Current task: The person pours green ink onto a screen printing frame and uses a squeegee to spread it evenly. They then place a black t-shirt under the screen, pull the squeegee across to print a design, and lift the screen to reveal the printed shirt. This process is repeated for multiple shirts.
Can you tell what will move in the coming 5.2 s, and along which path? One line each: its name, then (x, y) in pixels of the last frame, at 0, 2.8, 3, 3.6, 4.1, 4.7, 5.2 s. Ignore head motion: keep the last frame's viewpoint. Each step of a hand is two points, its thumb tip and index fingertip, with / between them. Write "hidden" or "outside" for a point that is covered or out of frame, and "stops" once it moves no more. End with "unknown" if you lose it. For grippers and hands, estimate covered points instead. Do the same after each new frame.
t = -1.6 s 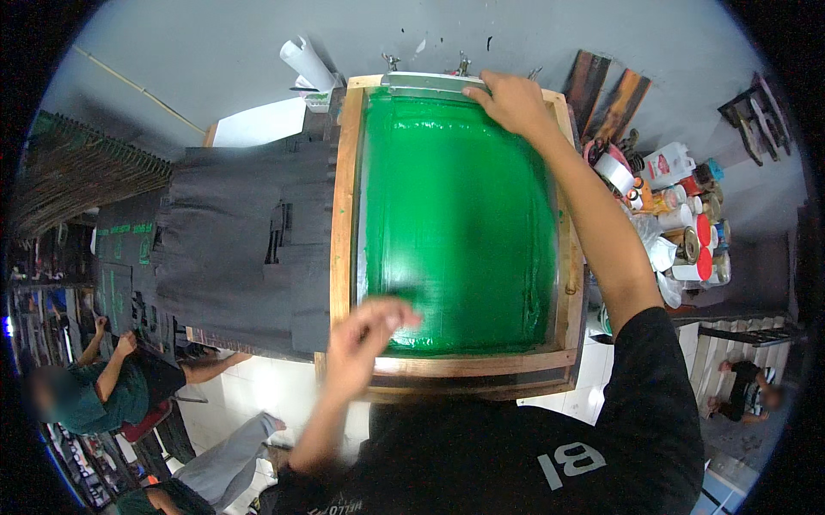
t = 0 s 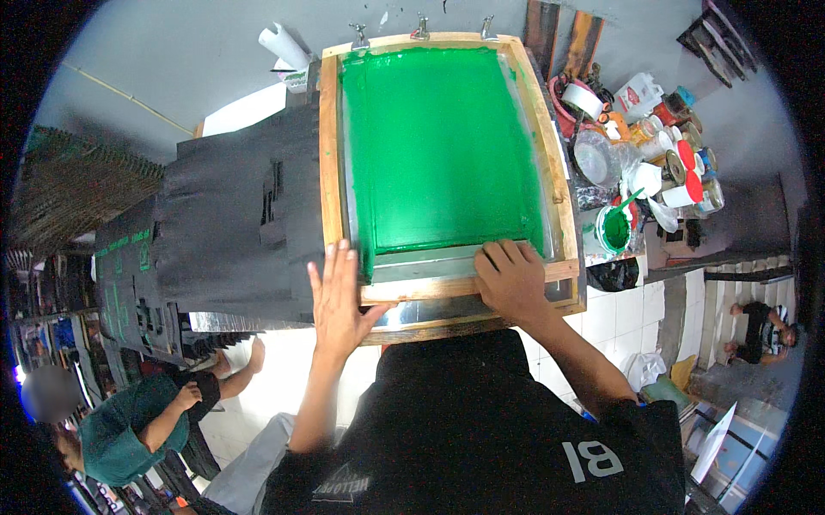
metal squeegee: (438, 264) hidden hidden hidden hidden (432, 255) (406, 57)
wooden printing frame with green screen: (441, 161) hidden hidden hidden outside (439, 159) (435, 166)
black fabric piece: hidden (435, 177) (444, 173) (433, 173) (268, 179) stops
left hand: (389, 300)/(352, 250) (507, 81)/(499, 70) (529, 116)/(502, 68) (542, 136)/(494, 78) (532, 77)/(512, 56) (440, 303)/(443, 320) (427, 313)/(441, 306)

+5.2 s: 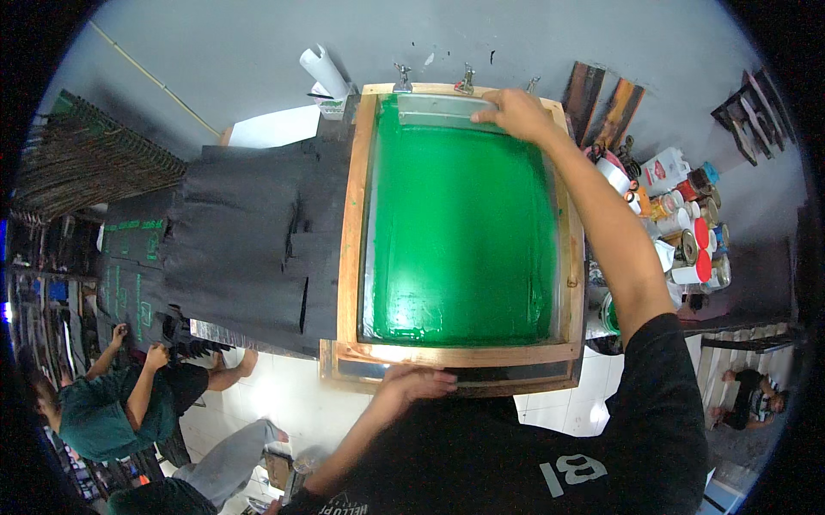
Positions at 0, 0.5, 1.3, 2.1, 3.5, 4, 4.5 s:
metal squeegee: (447, 108) (452, 111) (444, 289) (456, 300) hidden hidden hidden
wooden printing frame with green screen: (458, 225) (465, 224) (465, 224) (494, 220) hidden hidden (509, 49)
black fabric piece: hidden hidden hidden hidden (444, 238) (451, 231) (480, 247)
left hand: (428, 371)/(442, 365) (430, 169)/(432, 155) (407, 292)/(407, 281) (379, 357)/(220, 338) (555, 205)/(525, 146) (564, 199)/(528, 140) (581, 156)/(545, 113)
right hand: (473, 117)/(481, 105) (468, 119)/(489, 108) (468, 296)/(492, 283) (541, 324)/(544, 302) unknown

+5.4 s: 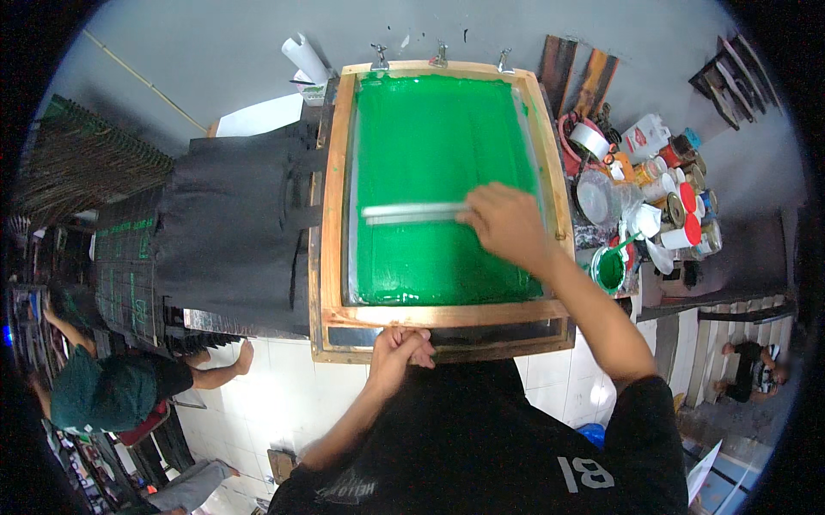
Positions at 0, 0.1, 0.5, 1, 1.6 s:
metal squeegee: (423, 211) (424, 158) (425, 74) (425, 102) (430, 234)
left hand: (423, 333)/(426, 345) (423, 335)/(427, 343) (406, 333)/(424, 333) (401, 102)/(391, 94) (394, 239)/(389, 229)
right hand: (462, 218)/(474, 208) (461, 162)/(470, 151) (450, 78)/(460, 68) (448, 110)/(474, 102) (459, 241)/(488, 228)

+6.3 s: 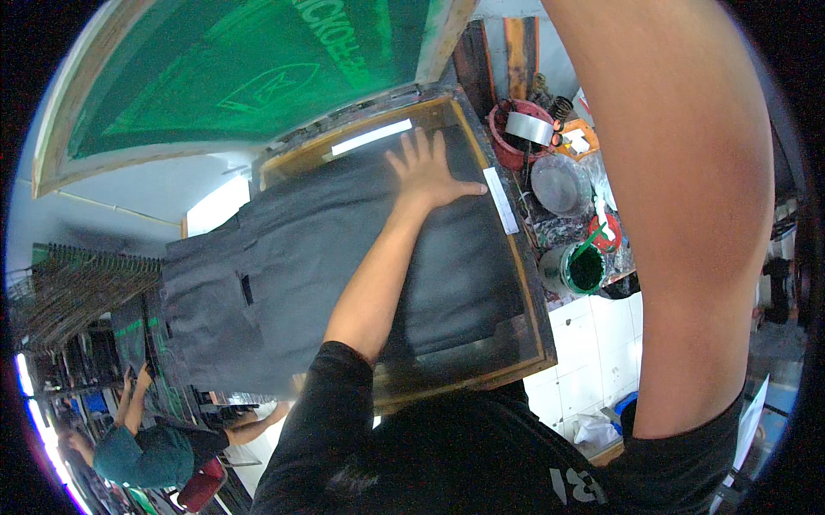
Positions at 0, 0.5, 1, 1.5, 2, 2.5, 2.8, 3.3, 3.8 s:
metal squeegee: hidden hidden hidden (372, 327) (375, 338) (332, 137) (334, 124) (338, 158) (361, 268)
wooden printing frame with green screen: hidden hidden (288, 90) (392, 229) (388, 231) (387, 240) (377, 242) stops
left hand: (482, 194)/(433, 132) (487, 185)/(432, 128) (444, 144)/(407, 103) (404, 374)/(412, 381) (408, 378)/(413, 390) (396, 389)/(410, 383) (341, 337)/(353, 330) (310, 171)/(304, 163) (326, 284)/(323, 274)

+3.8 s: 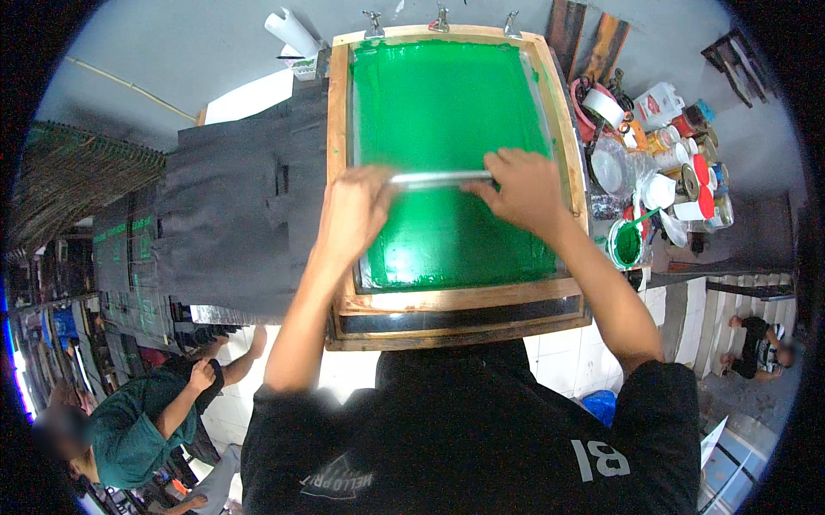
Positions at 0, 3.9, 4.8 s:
metal squeegee: (438, 179) hidden (452, 194)
wooden printing frame with green screen: (451, 161) outside (449, 159)
left hand: (396, 187)/(392, 176) (585, 95)/(532, 50) (447, 316)/(450, 326)

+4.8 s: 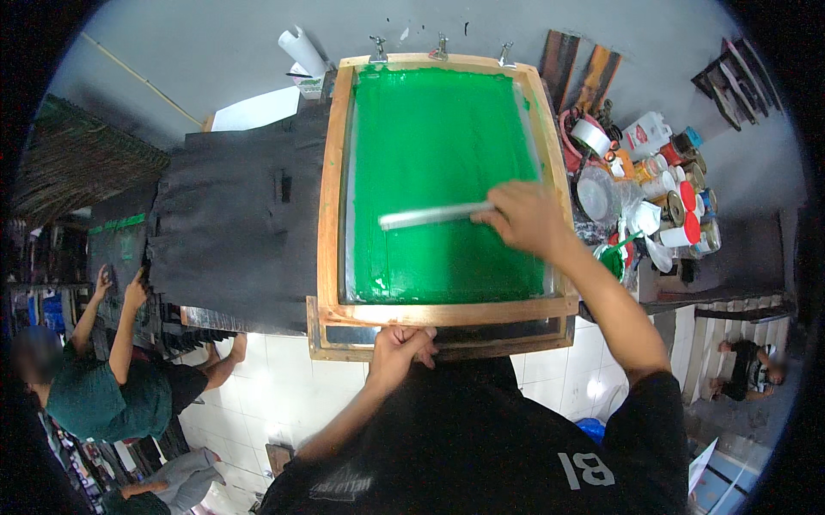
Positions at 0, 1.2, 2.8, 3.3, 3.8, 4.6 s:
metal squeegee: (441, 215) (429, 126) hidden hidden hidden hidden
wooden printing frame with green screen: (441, 183) (446, 185) (446, 21) outside outside outside
black fabric piece: hidden hidden (447, 209) (294, 209) (226, 212) (226, 212)
black fabric piece: hidden hidden hidden (455, 202) (407, 203) (458, 142)
left hand: (430, 332)/(433, 342) (405, 129)/(393, 122) (329, 211)/(305, 183) (207, 206)/(181, 200) (511, 133)/(502, 104) (587, 38)/outside
right hand: (477, 218)/(499, 208) (446, 136)/(476, 123) outside unknown

